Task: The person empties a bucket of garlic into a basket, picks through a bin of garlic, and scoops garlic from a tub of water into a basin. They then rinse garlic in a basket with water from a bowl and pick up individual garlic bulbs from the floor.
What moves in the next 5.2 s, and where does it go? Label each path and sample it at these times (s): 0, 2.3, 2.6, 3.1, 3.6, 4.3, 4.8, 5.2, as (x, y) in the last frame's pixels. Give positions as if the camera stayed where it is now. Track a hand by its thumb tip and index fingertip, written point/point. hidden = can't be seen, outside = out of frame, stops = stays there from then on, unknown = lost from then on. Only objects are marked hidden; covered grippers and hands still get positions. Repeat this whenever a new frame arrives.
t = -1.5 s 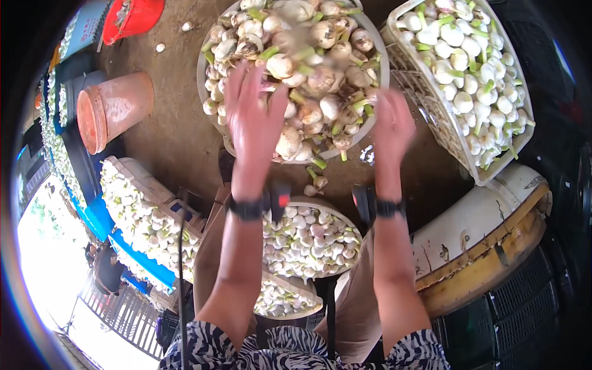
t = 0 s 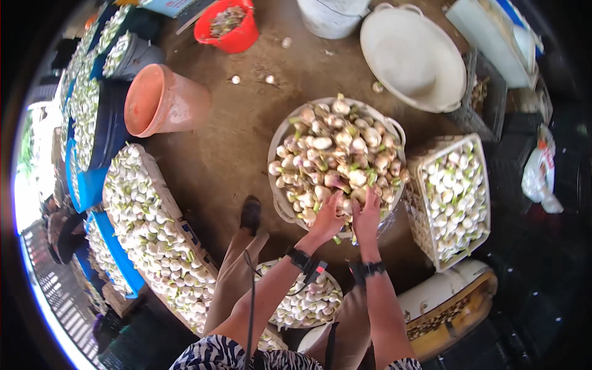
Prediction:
garlic bulb: (235, 80) hidden (294, 51) (335, 99) hidden hidden hidden hidden
garlic bulb: (270, 80) hidden (287, 79) (321, 194) hidden hidden hidden hidden
garlic bulb: (287, 43) (297, 54) (302, 50) (348, 89) hidden hidden hidden hidden
left hand: (342, 218)/(341, 192) (293, 53)/(300, 46) (299, 53)/(299, 46) (332, 116)/(341, 99) (369, 137)/(376, 121) (254, 51)/(257, 53) (209, 48)/(212, 50) (228, 52)/(229, 58)
right hand: (355, 202)/(369, 187) (280, 98)/(279, 98) (282, 89)/(283, 87) (321, 194)/(338, 201) (343, 193)/(360, 218) (304, 74)/(313, 77) outside (225, 13)/(229, 8)

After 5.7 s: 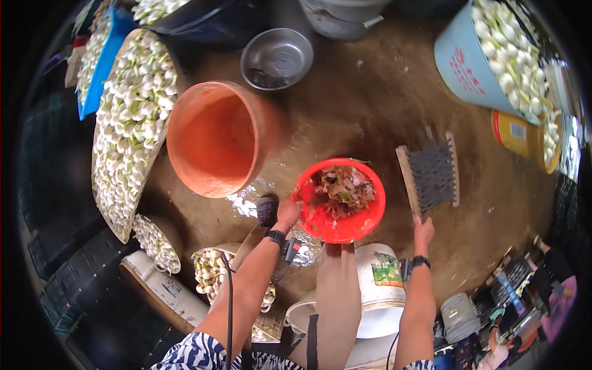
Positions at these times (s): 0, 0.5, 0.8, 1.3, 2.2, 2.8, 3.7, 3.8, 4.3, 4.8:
round white basin of unpeeled garlic: (217, 273) (217, 273) (217, 273) (217, 273) (230, 273) (237, 270) (248, 243) (240, 245) stops
red bucket of garlic peels: (339, 200) (320, 205) (320, 205) (320, 205) (320, 205) (320, 205) (320, 205) (320, 205) (326, 200) (319, 210)
orange bucket: (222, 137) (222, 137) (223, 140) (234, 118) (206, 134) stops
small folding stool: (430, 176) (412, 188) stops
left hand: (301, 200)/(297, 194) (254, 217)/(254, 211) (218, 238)/(219, 240) (285, 280)/(285, 278) (266, 267)/(267, 265) (268, 265)/(271, 264) (299, 233)/(301, 231) (302, 233)/(303, 232) (342, 220)/(344, 220) (328, 266)/(328, 261)
right hand: (417, 216)/(426, 217) (295, 152)/(302, 139) (248, 122)/(265, 101) (278, 113)/(278, 109) (235, 242)/(236, 236) (238, 236)/(239, 232) (271, 191)/(273, 185) (271, 191)/(272, 181) (303, 169)/(296, 170) (273, 230)/(275, 221)

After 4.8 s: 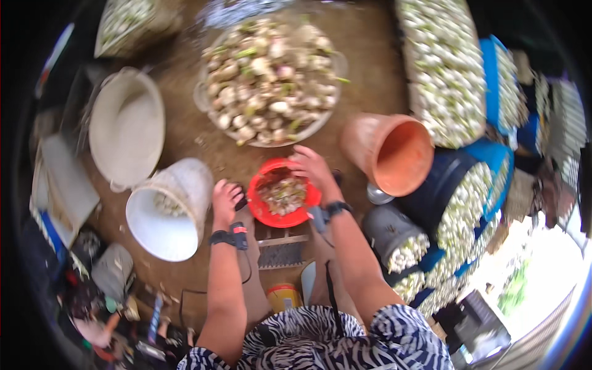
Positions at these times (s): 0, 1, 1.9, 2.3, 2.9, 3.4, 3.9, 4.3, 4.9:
stainless steel bowl: hidden (379, 192) (469, 202) (460, 190) (467, 194) (463, 195) (459, 196) (457, 190) (455, 184)
left hand: (230, 184)/(226, 178) (326, 201)/(325, 191) (457, 205)/(452, 200) (440, 199)/(436, 197) (452, 212)/(452, 212) (449, 210)/(451, 209) (443, 206)/(443, 203) (440, 202)/(440, 201) (439, 197)/(437, 194)
right hand: (297, 159)/(295, 152) (367, 203)/(367, 203) (473, 223)/(475, 217) (470, 209)/(468, 209) (482, 207)/(480, 208) (476, 203)/(473, 204) (473, 202)/(470, 204) (470, 199)/(467, 200) (467, 192)/(464, 192)

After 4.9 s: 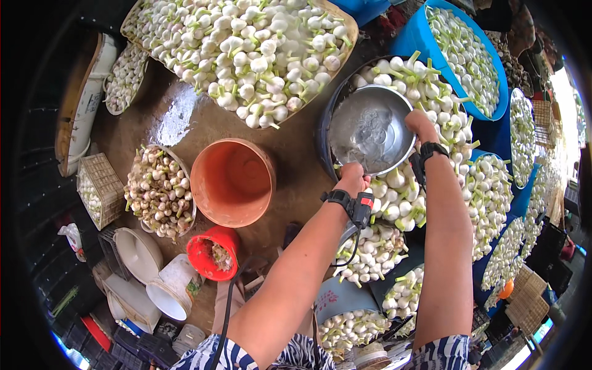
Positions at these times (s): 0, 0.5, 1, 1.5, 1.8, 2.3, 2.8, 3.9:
stainless steel bowl: (372, 129) (377, 133) (385, 136) (391, 148) (339, 180) (170, 207) (141, 189) (391, 142)
left hand: (358, 166)/(358, 162) (362, 168)/(362, 163) (369, 169)/(371, 166) (345, 171)/(343, 169) (290, 218)/(295, 219) (134, 223)/(138, 220) (137, 196)/(149, 190) (343, 167)/(347, 173)
right hand: (404, 120)/(403, 123) (414, 125)/(413, 129) (419, 140)/(419, 145) (418, 175)/(418, 172) (390, 211)/(389, 201) (184, 215)/(180, 202) (146, 192)/(144, 178) (432, 158)/(437, 156)

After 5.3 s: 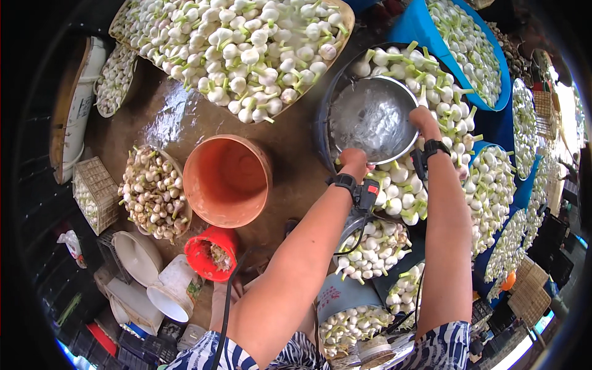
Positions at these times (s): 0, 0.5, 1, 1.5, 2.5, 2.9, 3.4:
stainless steel bowl: (374, 120) (372, 126) (397, 150) (208, 200) (153, 176) (148, 180) (131, 237)
white bucket with peeled garlic: (174, 289) (174, 289) (174, 289) (174, 289) (174, 289) (184, 293) (193, 304)
left hand: (351, 150)/(355, 150) (343, 150)/(351, 154) (346, 170)/(346, 167) (160, 205)/(169, 205) (164, 255)/(168, 252) (198, 292)/(198, 288) (209, 325)/(209, 324)
right hand: (409, 114)/(408, 118) (409, 135)/(408, 139) (424, 184)/(426, 173) (259, 216)/(255, 197) (164, 183)/(164, 171) (161, 191)/(162, 177) (133, 234)/(130, 224)

